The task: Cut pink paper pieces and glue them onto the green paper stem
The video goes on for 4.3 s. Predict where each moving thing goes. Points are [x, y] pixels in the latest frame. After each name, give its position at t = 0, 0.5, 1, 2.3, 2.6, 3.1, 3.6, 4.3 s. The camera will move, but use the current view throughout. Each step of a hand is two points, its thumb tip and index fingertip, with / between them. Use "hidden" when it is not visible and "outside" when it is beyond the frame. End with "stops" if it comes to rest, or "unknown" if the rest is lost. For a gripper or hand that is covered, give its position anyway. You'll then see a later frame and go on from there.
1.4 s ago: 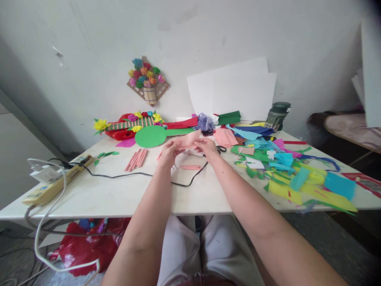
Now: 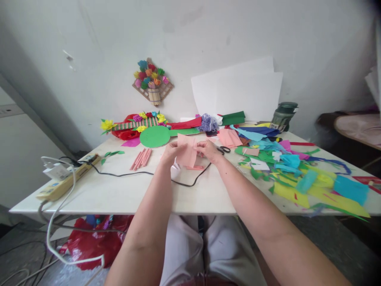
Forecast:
pink paper sheet: [187, 150] [174, 148] [165, 147] [168, 147] [172, 149] [179, 156] [177, 160] [176, 162]
thin white stick: hidden [175, 165] [176, 165] [185, 141] [184, 139] [181, 144] [180, 146] [180, 148]
left hand: [187, 145]/[186, 146] [173, 142]/[173, 144] [162, 141]/[162, 144] [176, 144]/[171, 144] [180, 147]/[173, 146] [185, 151]/[182, 151] [177, 148]/[176, 150] [177, 146]/[178, 150]
right hand: [194, 149]/[194, 150] [181, 144]/[182, 144] [176, 161]/[176, 159] [188, 144]/[186, 143] [187, 140]/[186, 141] [183, 144]/[183, 146] [181, 147]/[185, 149] [180, 150]/[184, 150]

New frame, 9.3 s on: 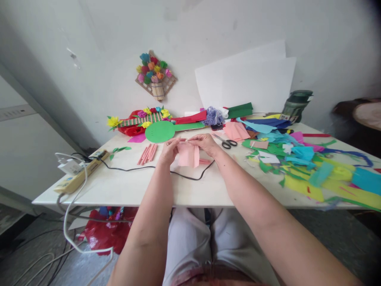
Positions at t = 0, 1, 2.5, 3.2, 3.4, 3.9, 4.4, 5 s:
left hand: [181, 139]/[184, 140] [188, 143]/[188, 142] stops

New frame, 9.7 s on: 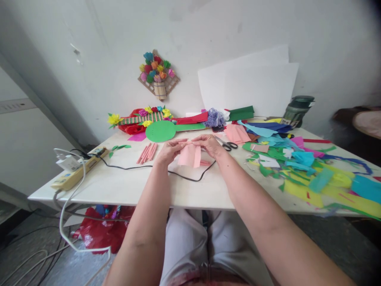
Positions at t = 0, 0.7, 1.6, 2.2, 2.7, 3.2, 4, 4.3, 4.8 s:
left hand: [185, 145]/[186, 140] [184, 145]/[186, 139] [184, 145]/[184, 140] [184, 144]/[185, 140] [188, 146]/[188, 143] [189, 148]/[189, 148] [189, 147]/[189, 147] [188, 146]/[188, 145] [187, 145]/[188, 143]

